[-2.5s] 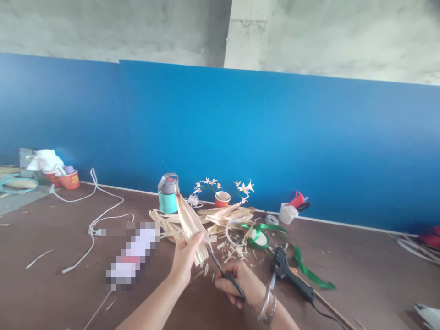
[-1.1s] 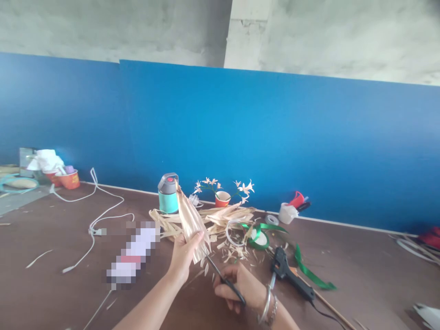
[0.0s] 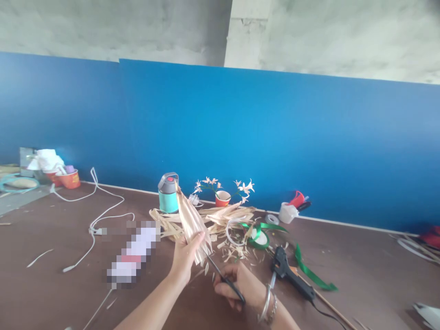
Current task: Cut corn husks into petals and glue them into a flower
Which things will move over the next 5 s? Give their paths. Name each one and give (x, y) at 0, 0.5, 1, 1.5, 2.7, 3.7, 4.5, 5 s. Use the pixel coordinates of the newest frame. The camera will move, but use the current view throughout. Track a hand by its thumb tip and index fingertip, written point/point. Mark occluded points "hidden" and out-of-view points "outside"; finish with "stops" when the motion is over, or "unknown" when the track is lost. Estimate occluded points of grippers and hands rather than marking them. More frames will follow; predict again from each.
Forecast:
dried corn husk: (191, 223) (188, 225) (186, 225) (184, 225) (180, 232) (179, 221) (193, 218) (194, 218)
left hand: (205, 233)/(206, 238) (203, 232)/(205, 238) (203, 233)/(203, 240) (200, 234)/(201, 236) (197, 235)/(196, 237) (195, 227)/(194, 231) (201, 231)/(200, 234) (201, 231)/(202, 234)
right hand: (215, 290)/(216, 289) (214, 287)/(216, 288) (212, 287)/(214, 286) (209, 288)/(212, 285) (203, 285)/(206, 283) (215, 287)/(217, 287) stops

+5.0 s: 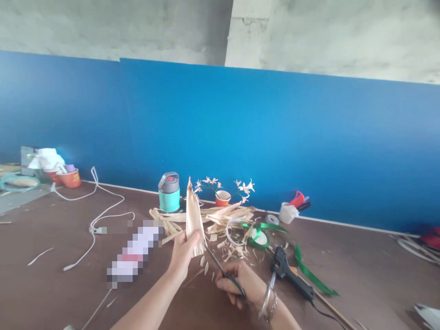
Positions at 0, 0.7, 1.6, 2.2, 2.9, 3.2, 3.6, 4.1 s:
dried corn husk: (194, 217) (199, 220) (197, 220) (184, 221) (186, 228) (187, 231) (193, 234) (194, 234)
left hand: (201, 231)/(202, 234) (203, 233)/(204, 236) (204, 233)/(205, 235) (196, 228)/(195, 233) (198, 232)/(197, 232) (202, 235)/(201, 239) (206, 239)/(205, 245) (209, 241)/(208, 244)
right hand: (216, 283)/(217, 286) (216, 285)/(217, 286) (216, 285)/(217, 286) (212, 286)/(214, 288) (209, 284)/(209, 286) (206, 280)/(208, 280) (207, 275)/(208, 277) (208, 270)/(211, 273)

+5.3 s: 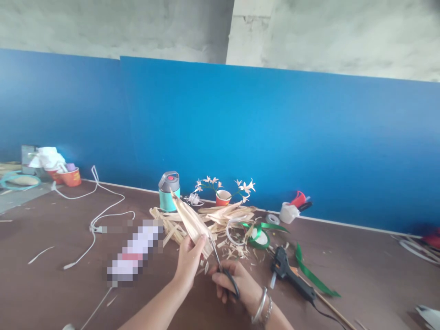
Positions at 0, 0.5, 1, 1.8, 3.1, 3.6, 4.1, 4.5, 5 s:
dried corn husk: (193, 225) (192, 226) (193, 225) (194, 224) (195, 225) (196, 225) (199, 222) (201, 221) (206, 219)
left hand: (208, 234)/(205, 242) (207, 234)/(205, 243) (207, 234)/(204, 244) (203, 231)/(202, 245) (203, 232)/(204, 246) (203, 232)/(204, 246) (203, 231)/(200, 248) stops

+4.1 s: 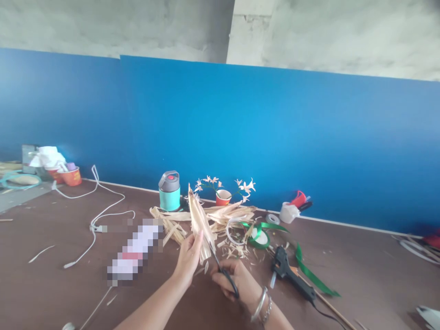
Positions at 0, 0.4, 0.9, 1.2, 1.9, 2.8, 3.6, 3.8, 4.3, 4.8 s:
left hand: (203, 231)/(200, 247) (202, 229)/(197, 246) (204, 229)/(197, 247) (204, 230)/(201, 248) (199, 228)/(201, 229) (202, 230)/(202, 236) (202, 229)/(203, 234) (201, 229)/(198, 238) (203, 231)/(201, 239) (203, 231)/(200, 241)
right hand: (211, 275)/(213, 278) (209, 278)/(213, 280) (211, 282)/(214, 282) (211, 283)/(214, 283) (213, 289)/(213, 288) (214, 288)/(211, 288) (216, 286)/(213, 287) (217, 285)/(214, 284) stops

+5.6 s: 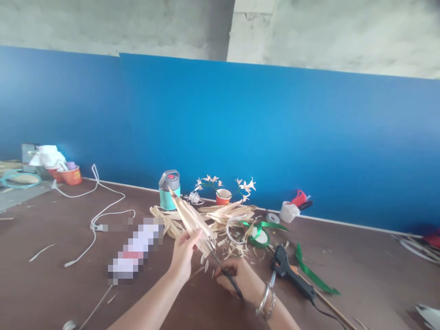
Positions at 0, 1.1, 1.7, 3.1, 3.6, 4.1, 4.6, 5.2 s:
dried corn husk: (191, 221) (190, 226) (193, 229) (186, 221) (196, 215) (198, 216) (202, 219) (193, 216)

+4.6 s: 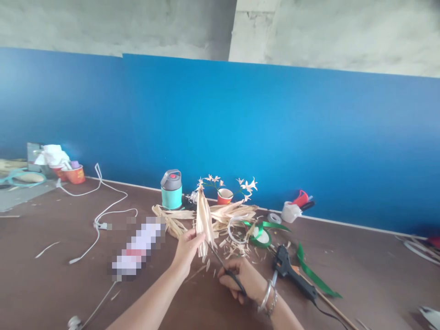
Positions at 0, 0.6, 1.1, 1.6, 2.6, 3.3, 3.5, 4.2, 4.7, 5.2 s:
dried corn husk: (203, 218) (194, 215) (190, 218) (193, 218) (181, 208) (186, 208) (191, 211) (202, 220) stops
left hand: (207, 233)/(206, 240) (203, 228)/(202, 235) (205, 229)/(203, 230) (208, 233)/(207, 229) (198, 224)/(195, 220) (201, 227)/(199, 222) (206, 230)/(203, 225) (213, 240)/(212, 231) stops
right hand: (219, 280)/(219, 281) (218, 278)/(218, 279) (216, 272)/(219, 272) (215, 274)/(217, 275) (219, 287)/(221, 292) (217, 281)/(219, 283) (215, 281)/(216, 279) (212, 272)/(216, 273) (214, 268)/(218, 272) (215, 268)/(220, 273)

